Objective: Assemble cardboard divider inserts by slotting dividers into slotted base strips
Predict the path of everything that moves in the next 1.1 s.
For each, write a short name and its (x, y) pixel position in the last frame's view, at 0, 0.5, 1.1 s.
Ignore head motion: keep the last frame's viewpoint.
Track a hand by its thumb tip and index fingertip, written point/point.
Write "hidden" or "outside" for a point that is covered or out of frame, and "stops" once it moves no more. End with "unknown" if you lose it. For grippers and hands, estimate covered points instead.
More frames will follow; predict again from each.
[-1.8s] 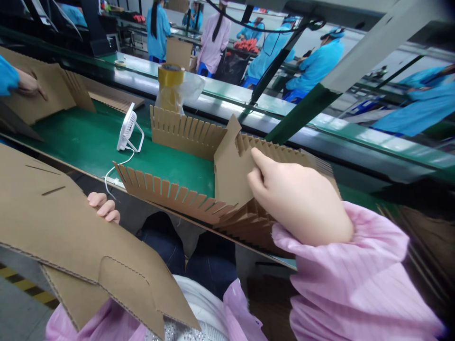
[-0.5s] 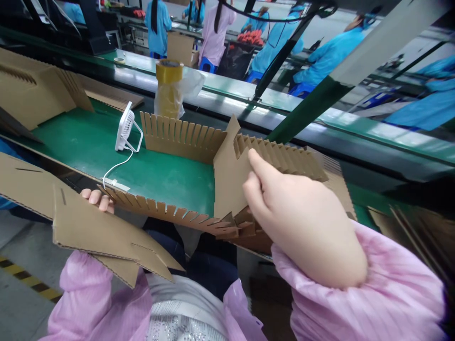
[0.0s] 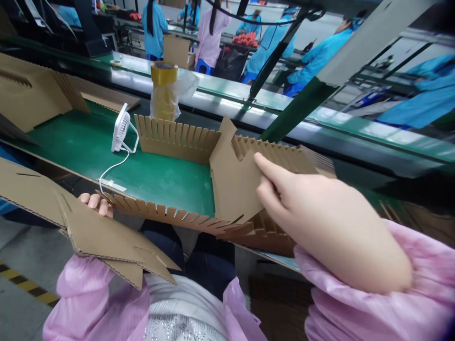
notched cardboard divider: (233, 180) (224, 187) (231, 198)
stack of cardboard dividers: (89, 227) (88, 247) (86, 299)
right hand: (268, 185)/(259, 160) (246, 205)/(236, 190) (197, 334)/(168, 288)

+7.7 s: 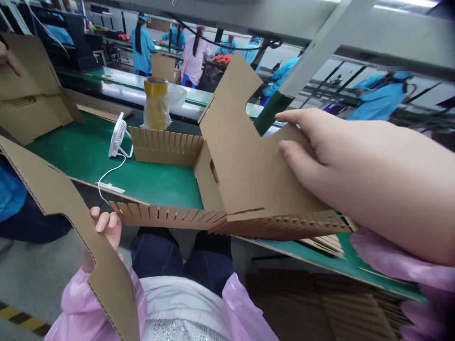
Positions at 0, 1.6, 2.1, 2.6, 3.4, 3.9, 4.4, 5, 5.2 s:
notched cardboard divider: (249, 156) (201, 185) (209, 187) hidden hidden hidden hidden hidden hidden
notched cardboard divider: hidden (64, 233) (92, 210) (251, 163) (232, 175) (223, 182) (223, 182) (213, 182) (210, 186)
slotted cardboard strip and divider assembly: (213, 213) (213, 213) (213, 213) (207, 214) (202, 222) (208, 225) (207, 225) (209, 226) (212, 225)
right hand: (285, 146)/(286, 122) (217, 180)/(214, 186) (198, 257)/(174, 211) (308, 188)/(317, 140) (270, 193)/(270, 142) (257, 208)/(259, 158) (255, 208)/(243, 168) (238, 203)/(236, 162) (234, 202)/(229, 166)

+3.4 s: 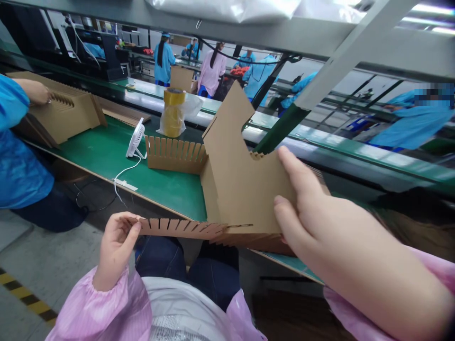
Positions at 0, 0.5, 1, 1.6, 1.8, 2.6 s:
notched cardboard divider: (242, 180) (233, 185) (233, 185) (223, 186) (219, 189) (212, 193)
slotted cardboard strip and divider assembly: (210, 223) (215, 226) (215, 226) (216, 227) (219, 227) (230, 205)
right hand: (278, 199)/(281, 151) (265, 213)/(270, 165) (263, 212)/(254, 173) (246, 208)/(247, 168) (242, 207)/(240, 171) (232, 206)/(228, 187)

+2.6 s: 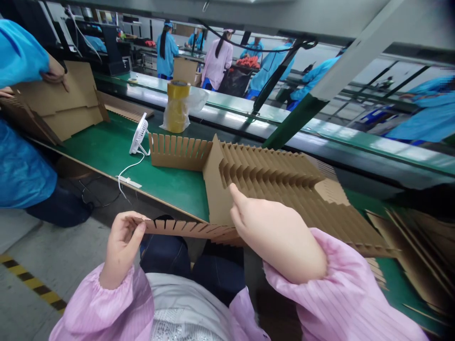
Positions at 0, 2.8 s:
slotted cardboard strip and divider assembly: (238, 204) (307, 206)
left hand: (144, 223)/(141, 219) (340, 217)/(325, 179)
right hand: (240, 205)/(235, 184) outside

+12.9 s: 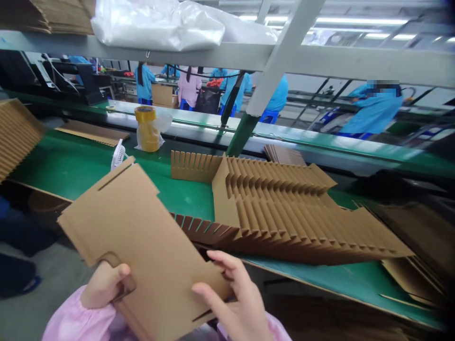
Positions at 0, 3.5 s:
stack of cardboard dividers: (146, 251) (124, 252)
left hand: (127, 264)/(140, 248) (127, 222)/(132, 232)
right hand: (195, 282)/(202, 255) (256, 209)/(284, 180)

